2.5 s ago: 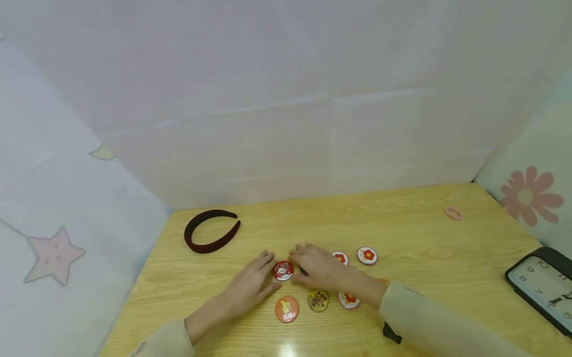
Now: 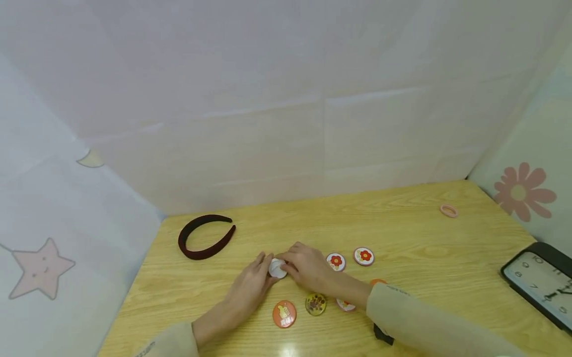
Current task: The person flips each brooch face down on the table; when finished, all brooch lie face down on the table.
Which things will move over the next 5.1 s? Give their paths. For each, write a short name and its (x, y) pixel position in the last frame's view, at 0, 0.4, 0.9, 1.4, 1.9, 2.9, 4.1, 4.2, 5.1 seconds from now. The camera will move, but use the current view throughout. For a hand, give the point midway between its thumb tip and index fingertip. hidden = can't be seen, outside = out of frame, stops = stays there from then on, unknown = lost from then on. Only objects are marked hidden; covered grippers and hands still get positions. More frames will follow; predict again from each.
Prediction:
left hand: (268, 266) (268, 269) (268, 269) (273, 262) (300, 265) (298, 268) (299, 264) stops
right hand: (271, 263) (272, 269) (273, 269) (296, 257) (310, 264) (311, 266) (303, 261) stops

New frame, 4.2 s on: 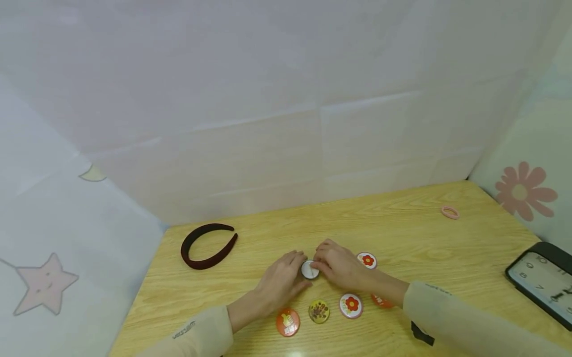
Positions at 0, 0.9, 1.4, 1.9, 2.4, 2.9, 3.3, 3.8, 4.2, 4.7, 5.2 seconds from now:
left hand: (302, 270) (302, 267) (304, 276) (304, 276) (305, 275) (320, 267) (327, 268) (327, 271) (329, 271) (327, 272) (326, 275)
right hand: (305, 267) (304, 268) (307, 275) (306, 276) (307, 274) (327, 266) (334, 268) (332, 269) (330, 272) stops

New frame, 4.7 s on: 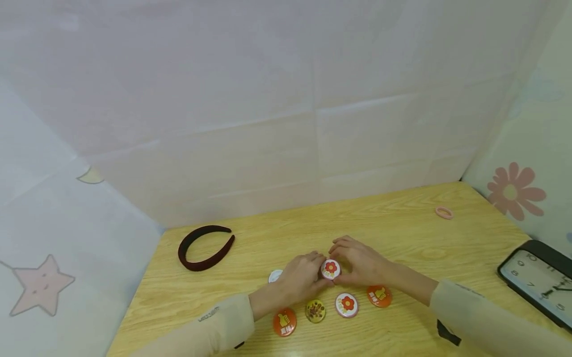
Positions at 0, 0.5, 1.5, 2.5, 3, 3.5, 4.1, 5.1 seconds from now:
white brooch with red flower: (331, 269) (330, 269) (324, 259) (327, 261) (329, 262) (333, 264) (332, 267) hidden
left hand: (323, 271) (323, 275) (320, 263) (319, 262) (320, 264) (326, 268) (325, 270) (344, 264)
right hand: (324, 270) (323, 270) (319, 261) (321, 259) (323, 263) (325, 264) (325, 267) (350, 253)

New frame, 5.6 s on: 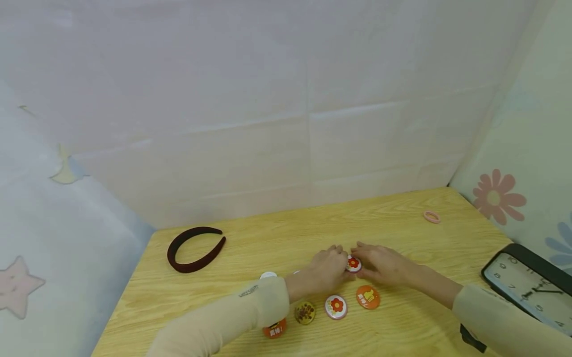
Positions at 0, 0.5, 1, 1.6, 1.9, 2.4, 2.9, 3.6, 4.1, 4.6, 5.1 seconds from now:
left hand: (342, 270) (342, 269) (342, 267) (342, 261) (341, 260) (339, 265) (343, 261) (298, 278) (266, 309) (260, 319) (264, 324)
right hand: (345, 263) (347, 264) (348, 260) (348, 256) (344, 255) (343, 260) (347, 263) (324, 269) (275, 306) (270, 319) (269, 322)

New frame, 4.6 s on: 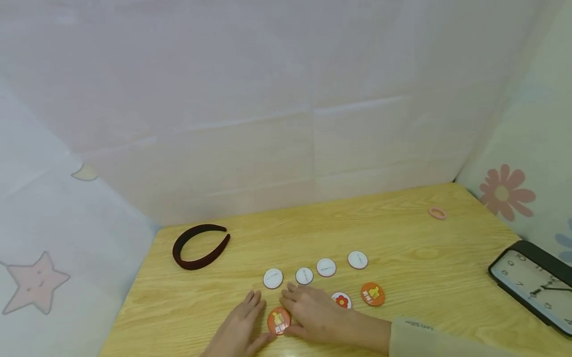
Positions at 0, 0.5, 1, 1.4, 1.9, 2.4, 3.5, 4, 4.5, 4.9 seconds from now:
orange cartoon brooch: (279, 320) (279, 320) (278, 320) (278, 316) (278, 315) (288, 340) (296, 339) (286, 328) (275, 322) (276, 329)
left hand: (264, 316) (269, 321) (269, 319) (268, 314) (268, 311) (272, 324) (287, 337) (277, 330) (272, 322) (268, 322)
right hand: (274, 316) (274, 319) (272, 318) (271, 314) (269, 317) (271, 308) (278, 317) (278, 325) (269, 314) (269, 327)

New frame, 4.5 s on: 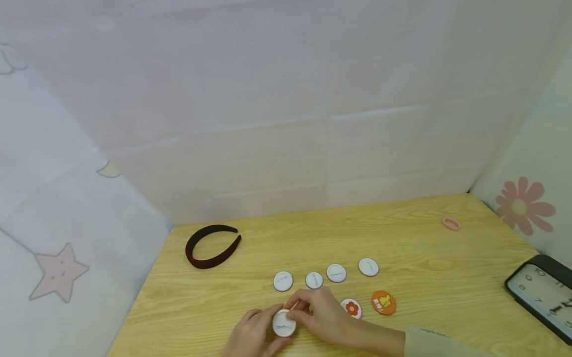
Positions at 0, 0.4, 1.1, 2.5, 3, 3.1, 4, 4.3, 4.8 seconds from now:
left hand: (281, 324) (277, 323) (274, 330) (308, 322) (313, 317) (313, 316) (316, 310) (315, 302) (317, 303)
right hand: (278, 315) (278, 328) (273, 321) (325, 321) (323, 319) (322, 319) (317, 308) stops

